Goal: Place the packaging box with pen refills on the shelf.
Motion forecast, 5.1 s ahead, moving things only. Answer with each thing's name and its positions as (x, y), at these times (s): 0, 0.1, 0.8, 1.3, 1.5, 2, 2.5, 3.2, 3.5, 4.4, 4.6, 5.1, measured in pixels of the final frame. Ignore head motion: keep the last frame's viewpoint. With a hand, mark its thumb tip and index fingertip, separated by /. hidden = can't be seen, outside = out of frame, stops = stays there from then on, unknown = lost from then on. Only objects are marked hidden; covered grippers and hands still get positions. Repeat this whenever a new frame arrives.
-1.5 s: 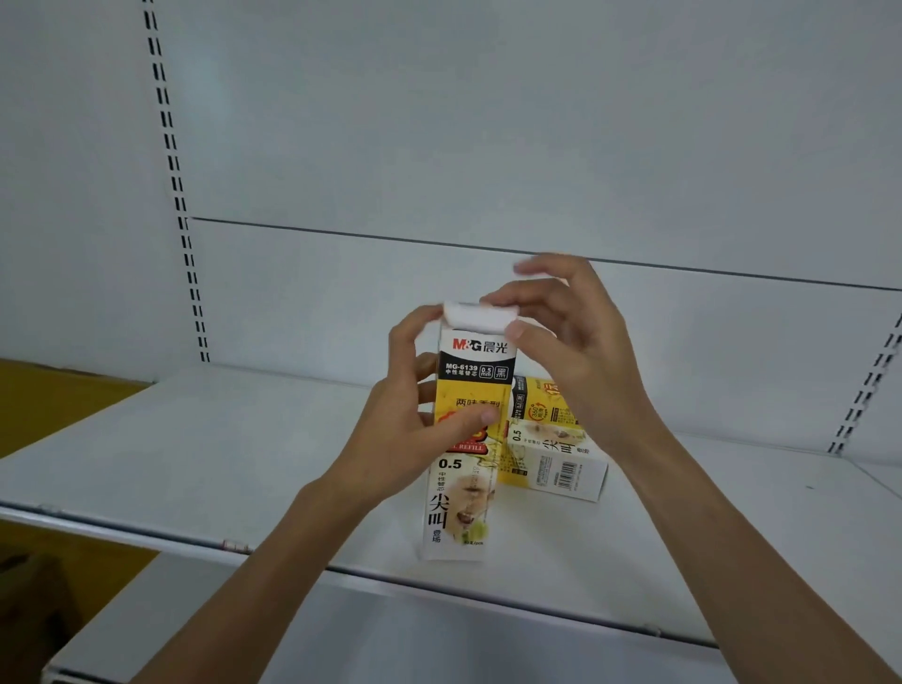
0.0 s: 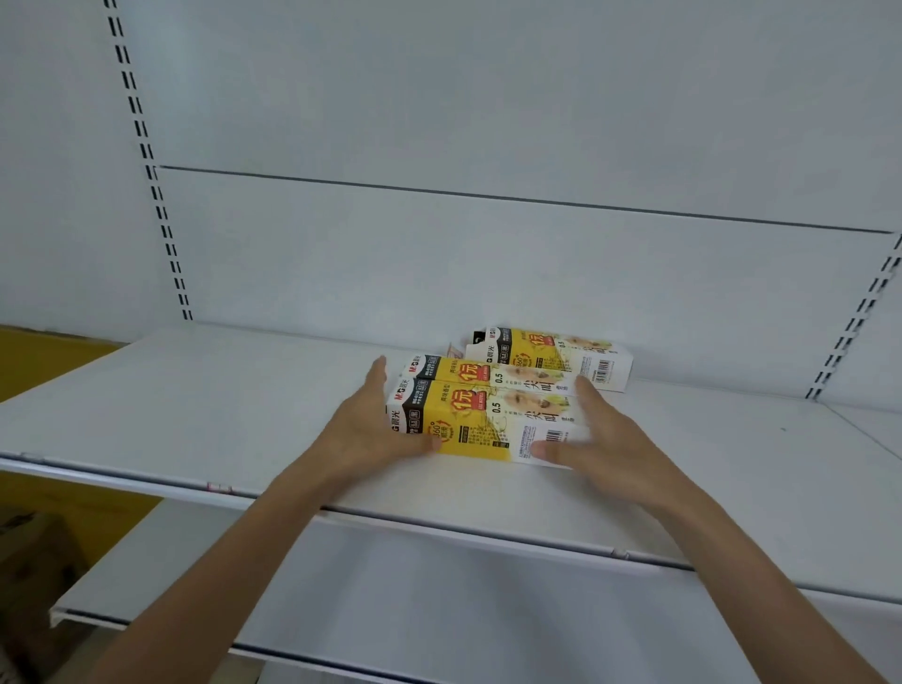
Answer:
yellow and white pen refill box: (483, 422) (479, 415) (479, 408) (476, 409) (480, 407) (483, 411) (483, 411) (483, 411) (483, 411) (483, 411) (483, 411) (470, 374)
yellow and white pen refill box: (488, 375) (483, 369) (476, 358) stops
yellow and white pen refill box: (550, 355) (550, 355) (542, 348) (571, 367) (589, 358) (500, 302) (434, 370) (440, 369) (439, 368) (424, 373) (447, 437) (466, 424)
left hand: (443, 440)/(397, 356) (439, 435)/(423, 363) (445, 416)/(423, 353) (440, 416)/(422, 354) (440, 416)/(420, 356) (536, 312)/(428, 203) (462, 353)/(417, 229) (463, 351)/(429, 242) (465, 354)/(406, 232) (416, 342)/(338, 318) (417, 403)/(344, 348) (419, 439)/(393, 325)
right hand: (528, 445)/(554, 376) (524, 433)/(554, 368) (549, 374)/(566, 326) (578, 382)/(597, 354) (597, 382)/(622, 343) (479, 370)/(538, 334) (453, 284)/(459, 240) (475, 261)/(490, 244) (463, 245)/(450, 224) (450, 455)/(482, 372) (498, 469)/(498, 402) (526, 455)/(549, 358)

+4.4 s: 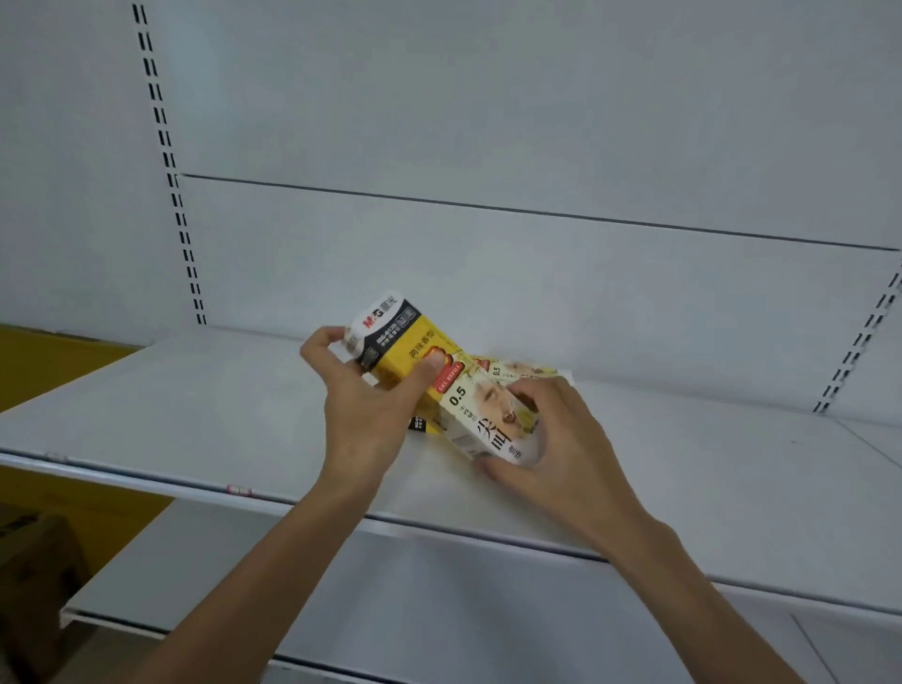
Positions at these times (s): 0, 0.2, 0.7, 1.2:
yellow and white pen refill box: (434, 420) (434, 420) (485, 384) (489, 369)
yellow and white pen refill box: (496, 369) (496, 369) (492, 363) (492, 343)
yellow and white pen refill box: (443, 382) (464, 446) (480, 433) (490, 412)
left hand: (436, 352)/(361, 327) (436, 412)/(363, 356) (434, 447)/(409, 334) (441, 424)/(422, 340)
right hand: (467, 463)/(499, 382) (515, 478)/(515, 412) (541, 465)/(562, 369) (541, 438)/(556, 363)

